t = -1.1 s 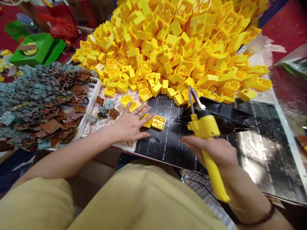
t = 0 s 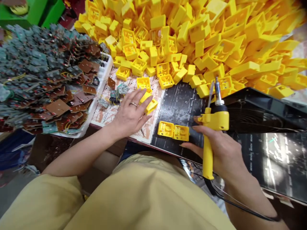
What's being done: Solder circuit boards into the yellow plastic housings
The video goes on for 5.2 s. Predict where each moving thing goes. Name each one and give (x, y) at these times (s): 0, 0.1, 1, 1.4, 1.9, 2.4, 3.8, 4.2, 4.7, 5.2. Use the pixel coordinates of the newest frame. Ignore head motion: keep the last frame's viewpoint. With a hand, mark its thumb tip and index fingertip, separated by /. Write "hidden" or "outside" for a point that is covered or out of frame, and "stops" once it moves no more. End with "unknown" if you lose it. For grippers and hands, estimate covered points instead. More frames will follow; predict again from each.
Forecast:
yellow soldering gun: (212, 127) (206, 128) (203, 125) (185, 125) (208, 131) (235, 163) (215, 154) (210, 154) (202, 152) (238, 151)
yellow plastic housing: (166, 129) (166, 129) (166, 129) (166, 129) (166, 129) (166, 129) (162, 129) (160, 129) stops
yellow plastic housing: (181, 133) (181, 133) (181, 133) (174, 134) (185, 138) stops
yellow plastic housing: (150, 105) (155, 103) (157, 90) stops
left hand: (151, 118)/(157, 101) (149, 110)/(157, 95) (128, 75)/(126, 75) (136, 35)/(133, 42) (157, 125)/(158, 124) (156, 129)/(157, 129) (161, 124)/(161, 124) stops
right hand: (182, 142)/(192, 130) (181, 142)/(190, 129) (176, 141)/(182, 127) (166, 136)/(169, 128) (176, 145)/(183, 132) (238, 168)/(254, 148) (210, 161)/(227, 149) (208, 162)/(217, 163) (204, 163)/(215, 164) (231, 165)/(255, 139)

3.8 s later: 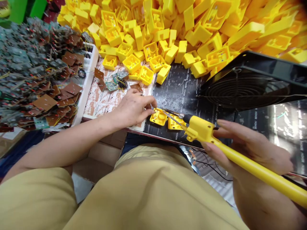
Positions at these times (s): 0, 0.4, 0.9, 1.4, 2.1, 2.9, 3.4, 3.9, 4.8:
yellow soldering gun: (205, 133) (199, 132) (191, 131) (227, 124) (195, 107) (192, 110) (192, 108) (237, 135) (195, 141)
yellow plastic housing: (159, 118) (157, 118) (158, 118) (158, 118) (103, 149) stops
yellow plastic housing: (176, 123) (176, 123) (176, 123) (176, 123) (169, 120) (167, 120) (163, 115) (166, 116) (168, 116)
right hand: (203, 141)/(217, 124) (198, 141)/(206, 141) (193, 142)/(203, 142) (219, 140)/(246, 108) (171, 128)/(173, 118) (171, 128)/(174, 115) (168, 127)/(174, 115) (241, 146)/(253, 129) (196, 150)/(204, 153)

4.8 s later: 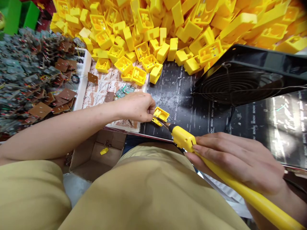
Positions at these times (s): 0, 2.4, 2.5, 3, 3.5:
yellow soldering gun: (187, 141) (218, 126) (227, 125) (208, 110) (202, 97)
yellow plastic housing: (156, 73) (156, 73) (156, 73) (157, 71) (164, 92)
small wired circuit board: hidden (152, 105) (151, 106) (143, 112) (143, 112)
left hand: (148, 116)/(147, 118) (153, 108)/(154, 105) (153, 115)/(158, 106) (162, 73)/(160, 65) (131, 92)/(136, 92)
right hand: (188, 150)/(195, 153) (219, 155)/(246, 117) (224, 156)/(238, 115) (188, 126)/(192, 108) (175, 120)/(181, 108)

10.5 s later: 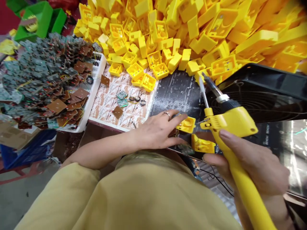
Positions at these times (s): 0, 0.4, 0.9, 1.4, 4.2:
yellow soldering gun: (212, 130) (183, 127) (201, 117) (170, 115) (212, 145)
yellow plastic housing: (186, 125) (188, 122) (191, 120) (194, 117) (194, 117)
yellow plastic housing: (148, 82) (153, 83) (158, 124) (157, 125) (158, 131)
small wired circuit board: (185, 148) (168, 127) (176, 118) stops
small wired circuit board: (118, 112) (117, 113) (116, 114) (121, 108) (142, 126)
left hand: (178, 135)/(179, 115) (152, 95)/(160, 79) (118, 107)/(114, 107) (120, 110)/(120, 106) (147, 129)/(150, 119)

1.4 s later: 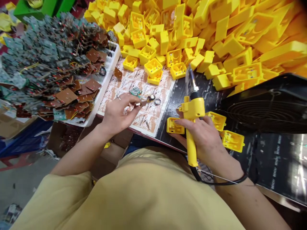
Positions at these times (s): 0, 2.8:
yellow soldering gun: (193, 116) (245, 152)
small wired circuit board: (140, 103) (157, 125)
left hand: (136, 106)/(138, 102) (164, 128)/(168, 119)
right hand: (174, 130)/(175, 122) (240, 162)/(265, 146)

